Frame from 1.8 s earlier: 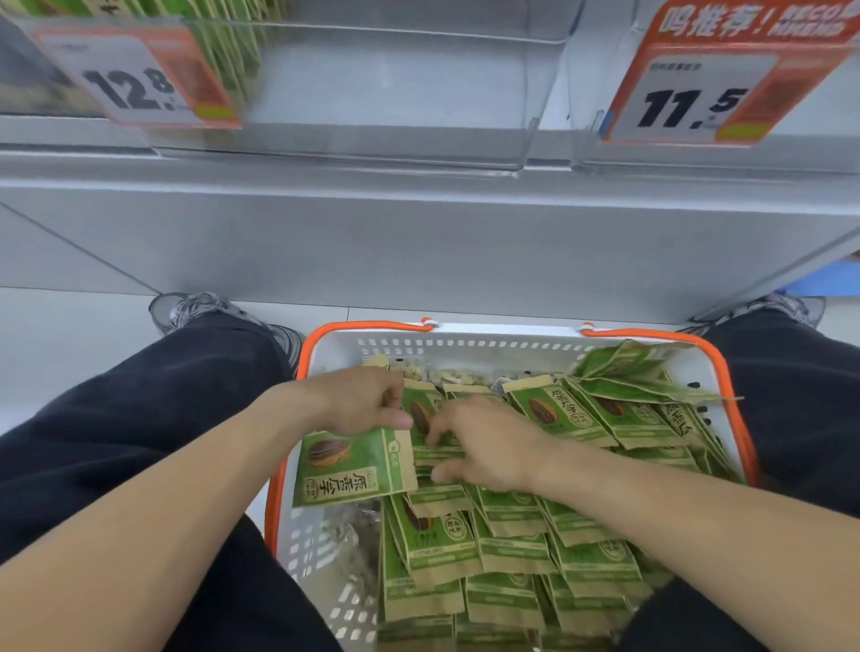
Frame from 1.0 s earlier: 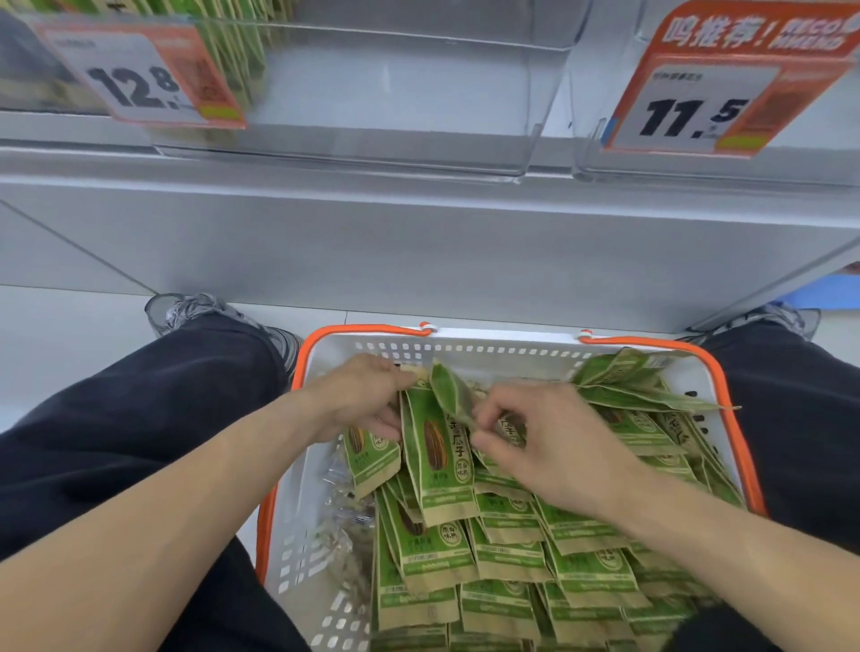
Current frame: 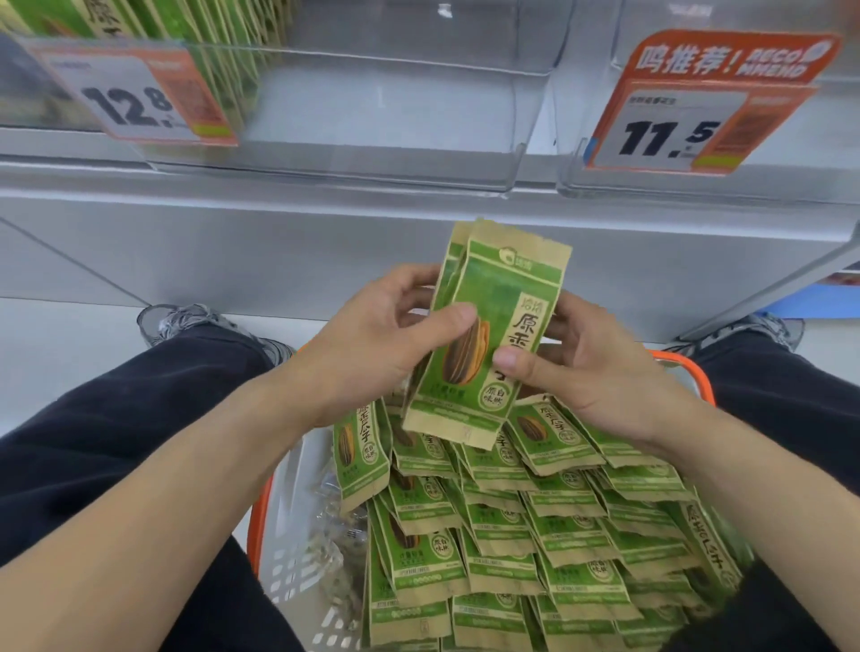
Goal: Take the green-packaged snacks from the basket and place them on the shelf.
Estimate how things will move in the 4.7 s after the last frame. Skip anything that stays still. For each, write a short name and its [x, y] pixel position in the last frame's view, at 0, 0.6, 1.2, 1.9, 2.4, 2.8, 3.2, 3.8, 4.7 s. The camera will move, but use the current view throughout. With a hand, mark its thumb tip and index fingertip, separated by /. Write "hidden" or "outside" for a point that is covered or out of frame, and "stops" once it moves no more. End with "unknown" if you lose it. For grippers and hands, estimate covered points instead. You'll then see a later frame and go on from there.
stack of green sunflower seed packets: [486, 333] outside outside outside outside outside stops
stack of green sunflower seed packets: hidden hidden hidden hidden hidden hidden [452, 442] [447, 449] [445, 459]
left hand: [470, 317]/[462, 281] outside [202, 103]/[158, 72] [199, 89]/[164, 70] [164, 80]/[151, 58] [322, 254]/[316, 238] [427, 455]/[417, 425] [418, 502]/[410, 449] [430, 499]/[407, 501]
right hand: [499, 360]/[498, 309] outside outside outside outside outside [472, 474]/[478, 414] [477, 488]/[470, 444] [513, 490]/[496, 481]

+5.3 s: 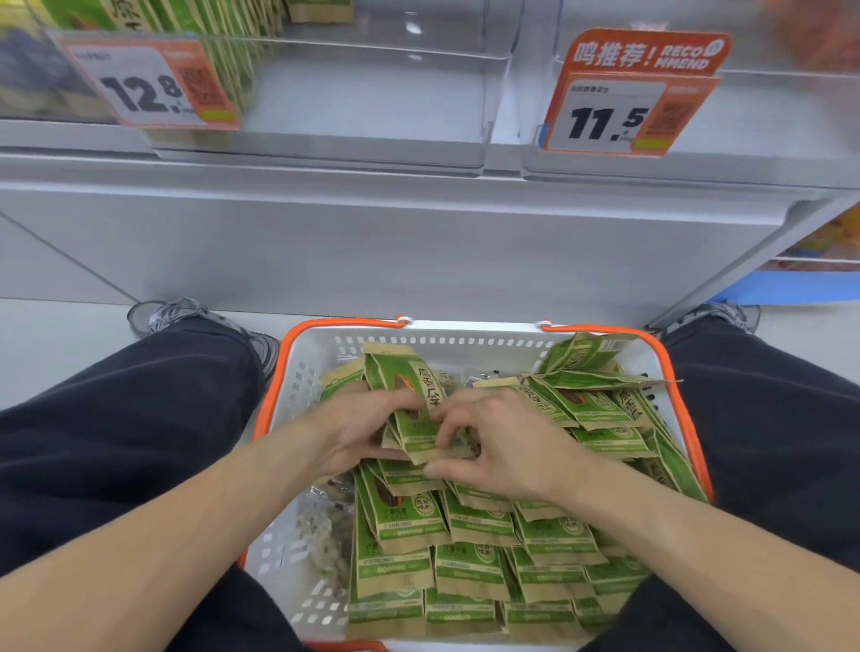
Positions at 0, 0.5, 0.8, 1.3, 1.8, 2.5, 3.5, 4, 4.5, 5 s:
stack of green sunflower seed packets: [407, 403] [454, 333] [457, 306] [426, 144] outside outside outside stops
left hand: [427, 406]/[429, 403] [460, 356]/[441, 316] [453, 316]/[418, 280] [388, 155]/[369, 41] [192, 69]/[164, 14] [218, 62]/[185, 30] [488, 327]/[484, 332] [546, 412]/[493, 389] [531, 414]/[486, 384] [543, 401]/[541, 427]
right hand: [420, 465]/[433, 445] [467, 388]/[468, 325] [461, 355]/[465, 300] [413, 214]/[445, 90] outside outside [536, 214]/[540, 228] [585, 386]/[605, 320] [591, 437]/[580, 400] [532, 490]/[530, 469]

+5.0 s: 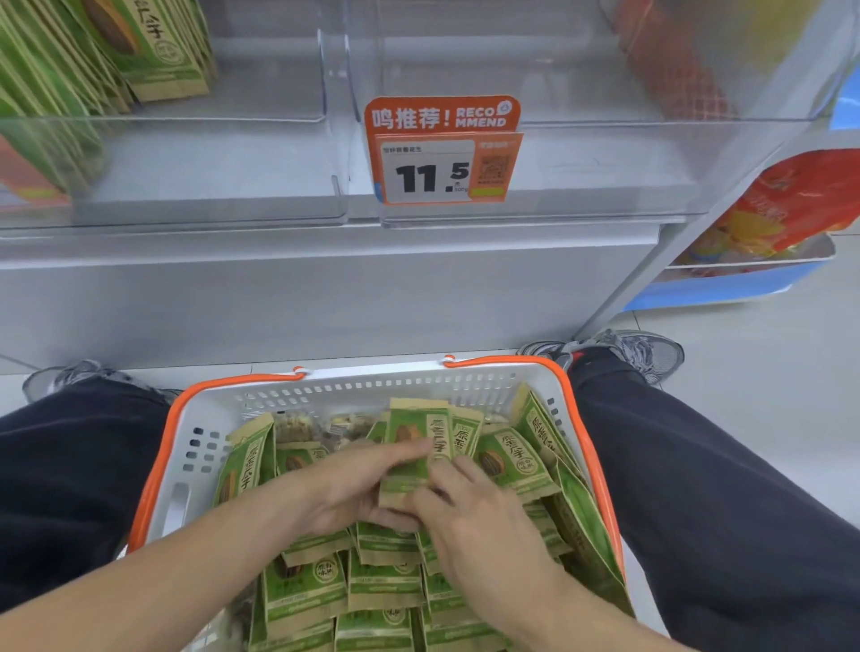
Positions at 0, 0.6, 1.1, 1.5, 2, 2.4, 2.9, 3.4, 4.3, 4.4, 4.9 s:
stack of green sunflower seed packets: [423, 448] [411, 444] [413, 413] [398, 433] [281, 357] [50, 186] outside outside [144, 25] [136, 24] [134, 11]
left hand: [435, 447]/[441, 472] [418, 463]/[410, 415] [417, 465]/[425, 437] [391, 426]/[391, 402] [240, 318]/[249, 302] outside/[25, 144] outside outside outside outside [0, 116]/outside
right hand: [428, 544]/[418, 525] [438, 459]/[453, 413] [450, 426]/[454, 398] [414, 441]/[430, 394] [243, 397]/[318, 306] outside/[44, 133] outside outside [80, 18]/[139, 36] [79, 23]/[126, 40] [60, 31]/outside

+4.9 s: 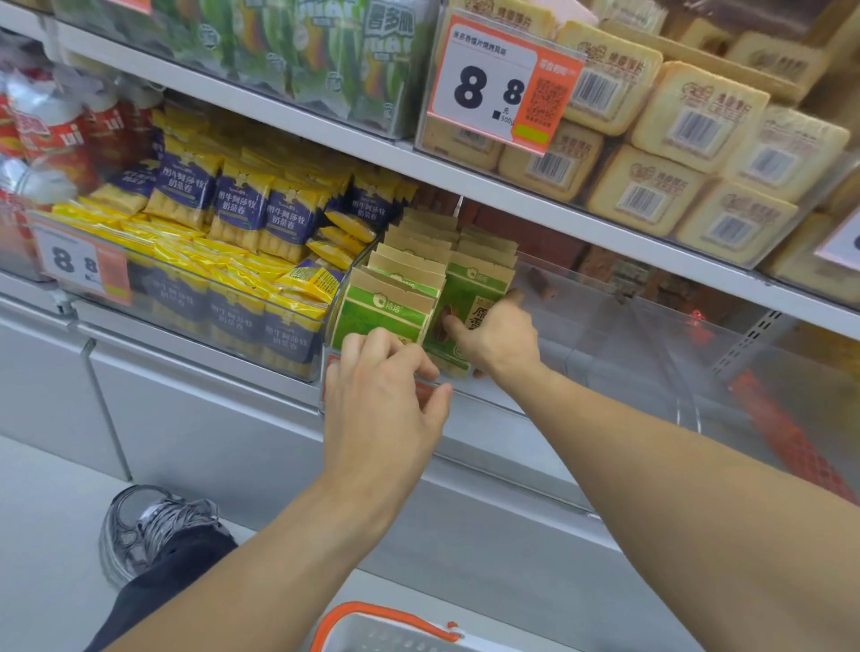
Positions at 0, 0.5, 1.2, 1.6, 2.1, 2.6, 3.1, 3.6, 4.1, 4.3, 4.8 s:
stack of green sunflower seed packets: [469, 307] [467, 315] [446, 312] stops
left hand: [448, 387]/[434, 377] [452, 380]/[441, 358] outside outside outside outside outside outside outside outside outside
right hand: [444, 316]/[494, 308] [459, 308]/[508, 303] outside outside outside outside outside outside outside outside outside

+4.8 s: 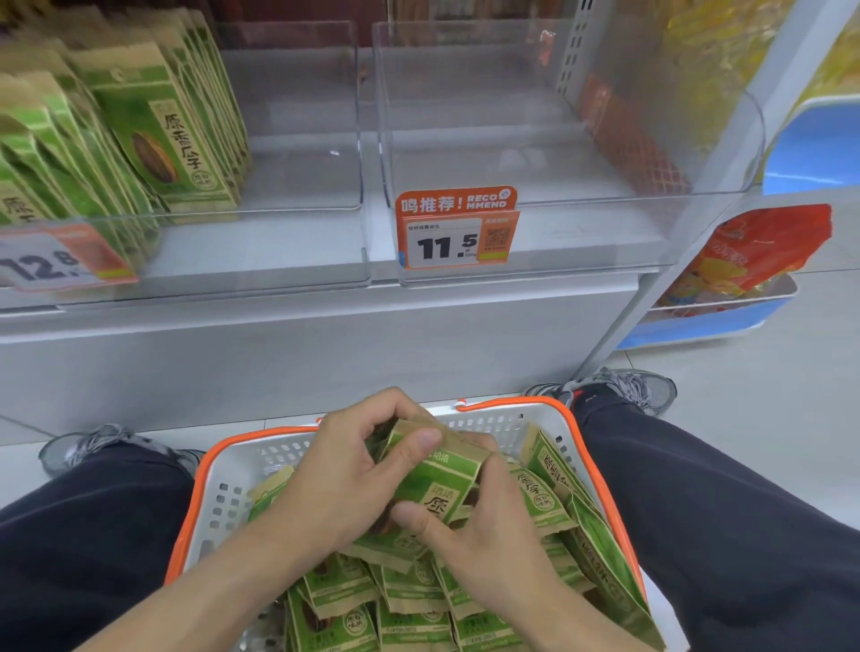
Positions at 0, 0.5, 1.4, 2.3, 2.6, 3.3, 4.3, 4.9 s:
stack of green sunflower seed packets: [423, 495] [312, 361] [173, 154] [158, 154] stops
stack of green sunflower seed packets: hidden hidden hidden hidden [419, 456] [463, 482] [444, 466] [327, 366]
left hand: [441, 433]/[437, 435] [313, 265]/[318, 284] [36, 213]/outside [83, 253]/[41, 237] [322, 413]/[321, 386] [445, 501]/[436, 483] [425, 545]/[414, 446] [349, 372]/[299, 322]
right hand: [393, 512]/[437, 442] [278, 396]/[332, 313] [145, 176]/[202, 131] [185, 133]/[199, 106] [379, 344]/[382, 338] [476, 522]/[492, 481] [453, 464]/[463, 415] [345, 361]/[347, 316]

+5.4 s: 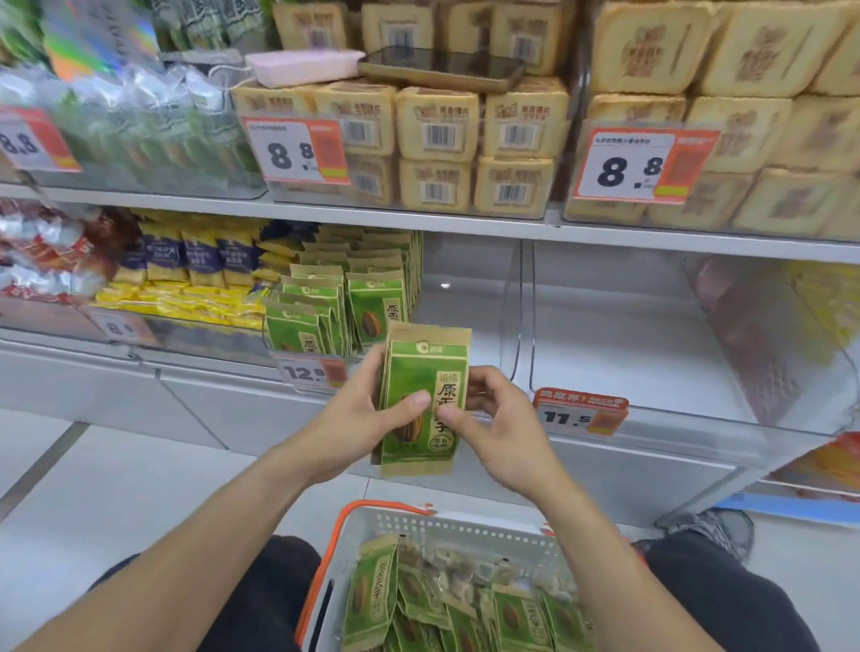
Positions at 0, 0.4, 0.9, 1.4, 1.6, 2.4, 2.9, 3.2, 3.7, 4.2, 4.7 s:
stack of green sunflower seed packets: [423, 399] [390, 340] [387, 315] [370, 319] [365, 324] stops
left hand: [428, 399]/[419, 352] [400, 349]/[395, 305] [335, 342]/[315, 294] [340, 343]/[326, 301] [335, 340]/[324, 301] [389, 388]/[391, 376] [478, 633]/[476, 637] [512, 629]/[500, 610] [494, 624]/[497, 599] [501, 631]/[489, 608] [504, 639]/[486, 601]
right hand: [437, 406]/[447, 380] [400, 370]/[405, 304] [387, 336]/[407, 296] [377, 338]/[406, 302] [367, 343]/[400, 308] [468, 401]/[467, 401] [561, 640]/[571, 627] [553, 644]/[572, 623] outside/[559, 631] [533, 651]/[539, 645] [540, 650]/[535, 636]

